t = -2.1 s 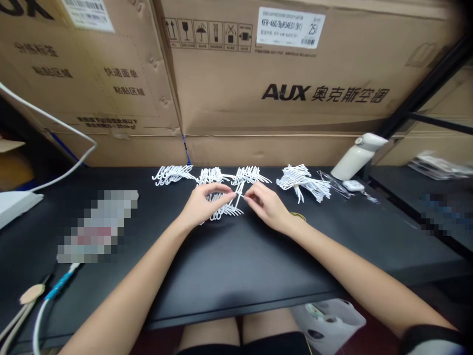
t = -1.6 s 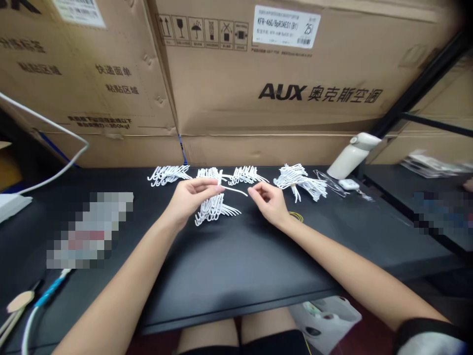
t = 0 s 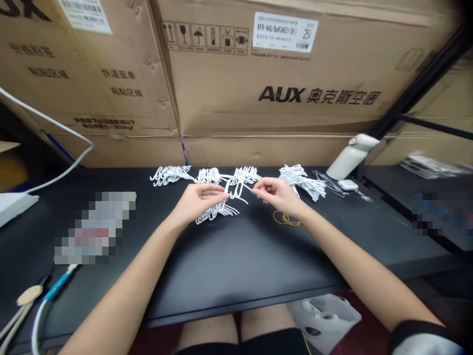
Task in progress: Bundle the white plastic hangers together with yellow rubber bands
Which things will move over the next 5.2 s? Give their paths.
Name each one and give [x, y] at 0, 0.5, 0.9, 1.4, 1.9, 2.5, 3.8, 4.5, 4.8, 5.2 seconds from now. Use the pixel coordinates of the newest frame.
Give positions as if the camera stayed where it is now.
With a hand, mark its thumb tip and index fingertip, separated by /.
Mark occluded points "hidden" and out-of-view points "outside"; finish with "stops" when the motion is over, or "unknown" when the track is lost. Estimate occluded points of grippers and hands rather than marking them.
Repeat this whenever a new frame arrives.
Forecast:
bunch of white plastic hangers: [228, 191] [232, 194] [232, 196] [229, 196] [216, 186] [212, 185] [214, 185] [226, 189] [229, 191] [229, 192]
white plastic hanger: [240, 187] [234, 196] [234, 198] [231, 198] hidden hidden hidden hidden hidden hidden
white plastic hanger: hidden hidden hidden hidden hidden [229, 206] [238, 211] [248, 178] [238, 190] [233, 194]
left hand: [229, 198]/[226, 193] [232, 201]/[228, 194] [232, 204]/[229, 193] [231, 201]/[227, 192] [220, 187]/[216, 181] [215, 180]/[211, 177] [217, 183]/[213, 178] [229, 197]/[223, 185] [233, 200]/[228, 188] [232, 198]/[227, 185]
right hand: [252, 193]/[255, 196] [246, 203]/[248, 207] [244, 206]/[246, 208] [243, 205]/[240, 206] [247, 196]/[239, 196] [240, 215]/[231, 212] [248, 206]/[243, 208] [259, 181]/[256, 178] [249, 192]/[246, 188] [245, 197]/[242, 194]

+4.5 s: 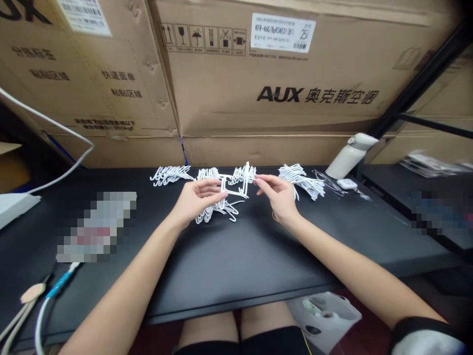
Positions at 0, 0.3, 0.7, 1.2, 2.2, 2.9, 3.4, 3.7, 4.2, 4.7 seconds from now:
bunch of white plastic hangers: [225, 188] [228, 190] [228, 191] [229, 192] [232, 199] [233, 198] [232, 201] [229, 199] [211, 182] [223, 189]
white plastic hanger: [246, 177] [236, 189] [231, 193] [232, 193] [235, 200] [238, 199] hidden hidden hidden hidden
white plastic hanger: hidden hidden hidden hidden hidden hidden hidden hidden [233, 207] [255, 169]
left hand: [228, 196]/[222, 185] [232, 200]/[227, 188] [231, 197]/[226, 185] [232, 202]/[228, 188] [237, 204]/[235, 189] [237, 204]/[238, 190] [240, 206]/[241, 192] [238, 200]/[237, 190] [220, 179]/[219, 173] [232, 191]/[230, 184]
right hand: [257, 180]/[254, 178] [248, 191]/[245, 188] [243, 197]/[240, 193] [242, 198]/[242, 196] [241, 202]/[241, 199] [243, 197]/[243, 196] [241, 202]/[240, 200] [244, 195]/[240, 196] [248, 205]/[242, 206] [263, 179]/[264, 176]

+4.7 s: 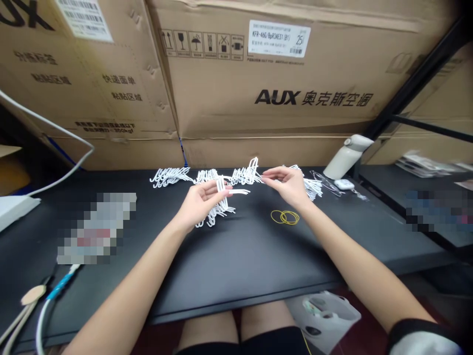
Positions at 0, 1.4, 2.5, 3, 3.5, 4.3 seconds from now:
bunch of white plastic hangers: [222, 190] [226, 195] [212, 184] stops
white plastic hanger: [253, 171] [230, 194] hidden hidden hidden hidden
left hand: [231, 192]/[230, 185] [233, 196]/[234, 189] [219, 181]/[218, 178] [223, 183]/[221, 181] stops
right hand: [262, 180]/[262, 177] [247, 195]/[247, 191] [230, 220]/[225, 219] [226, 217]/[228, 218] [231, 216]/[232, 215] [227, 219]/[229, 217]

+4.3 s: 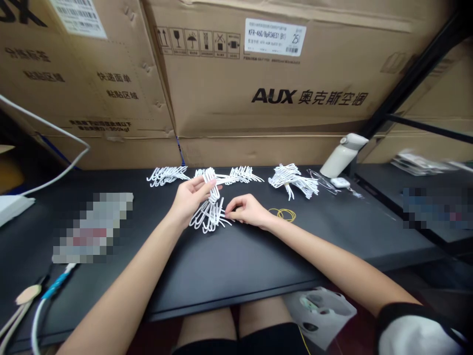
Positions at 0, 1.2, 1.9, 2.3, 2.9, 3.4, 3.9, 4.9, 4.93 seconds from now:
bunch of white plastic hangers: [211, 184] [211, 185] [223, 191] [225, 193] [225, 194] [210, 184] stops
white plastic hanger: [221, 213] [251, 204] [237, 185] [229, 193] hidden hidden hidden hidden hidden
left hand: [219, 182]/[218, 179] [218, 182]/[218, 178] [231, 194]/[231, 183] [231, 196]/[231, 186] [231, 200]/[230, 187] [217, 183]/[215, 181] [218, 185]/[216, 182] stops
right hand: [224, 218]/[226, 215] [260, 201]/[257, 200] [248, 185]/[246, 184] [241, 195]/[239, 192] [239, 199]/[238, 196] [239, 204]/[239, 202] [238, 212]/[238, 214] [246, 207]/[245, 211] [246, 208]/[246, 211]

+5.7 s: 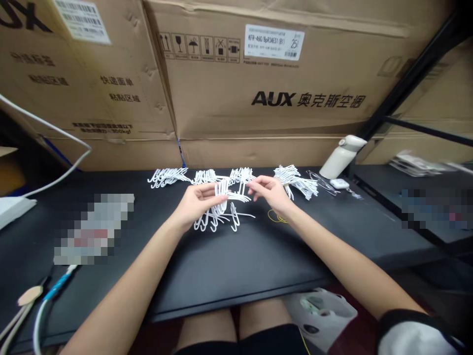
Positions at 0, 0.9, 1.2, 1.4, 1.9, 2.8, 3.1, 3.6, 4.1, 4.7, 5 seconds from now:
bunch of white plastic hangers: [222, 193] [226, 199] [225, 197] [224, 197] [223, 201] [221, 204] [222, 204] [217, 200] [211, 198] stops
white plastic hanger: [243, 183] [231, 198] hidden hidden hidden hidden hidden hidden hidden hidden hidden
white plastic hanger: [235, 216] [235, 216] [235, 216] [235, 216] [235, 216] [235, 216] [235, 216] [235, 216] [234, 216] [242, 190] [247, 177]
left hand: [229, 198]/[229, 186] [232, 201]/[234, 193] [232, 196]/[233, 192] [233, 194]/[235, 191] [235, 192]/[236, 192] [232, 191]/[231, 202] [234, 196]/[230, 203] [226, 186]/[224, 196] [219, 181]/[219, 192] stops
right hand: [249, 183]/[248, 187] [239, 200]/[238, 204] [237, 200]/[238, 203] [236, 200]/[238, 204] [233, 206]/[232, 208] [233, 210]/[232, 215] [232, 209]/[231, 215] [246, 194]/[243, 194] [245, 216]/[246, 217] [253, 197]/[256, 197] [255, 186]/[256, 186]

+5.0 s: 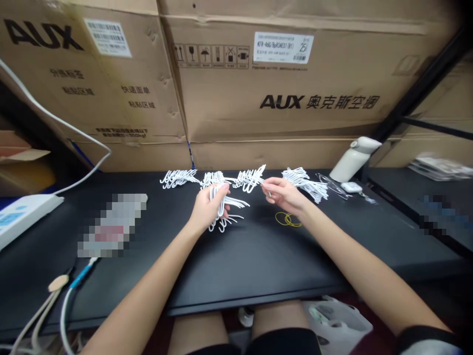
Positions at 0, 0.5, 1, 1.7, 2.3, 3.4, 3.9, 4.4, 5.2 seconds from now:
bunch of white plastic hangers: [220, 198] [227, 202] [230, 204] [206, 192] [213, 193] [227, 203] [228, 205] stops
white plastic hanger: [256, 178] [240, 197] [236, 203] hidden hidden hidden hidden hidden hidden
white plastic hanger: hidden hidden hidden [224, 217] [258, 206] [248, 191] [238, 203] [235, 204] hidden
left hand: [230, 185]/[229, 195] [237, 191]/[236, 200] [241, 194]/[238, 198] [204, 178]/[210, 181] [213, 179]/[221, 184] [239, 193]/[238, 199] [240, 194]/[237, 202] [238, 192]/[232, 202] [243, 196]/[237, 202]
right hand: [263, 188]/[264, 188] [249, 203]/[248, 205] [244, 210]/[245, 213] [235, 216]/[232, 215] [266, 208]/[268, 210] [256, 199]/[257, 201] [250, 207]/[251, 210] [248, 205]/[247, 209] [244, 211]/[243, 214]

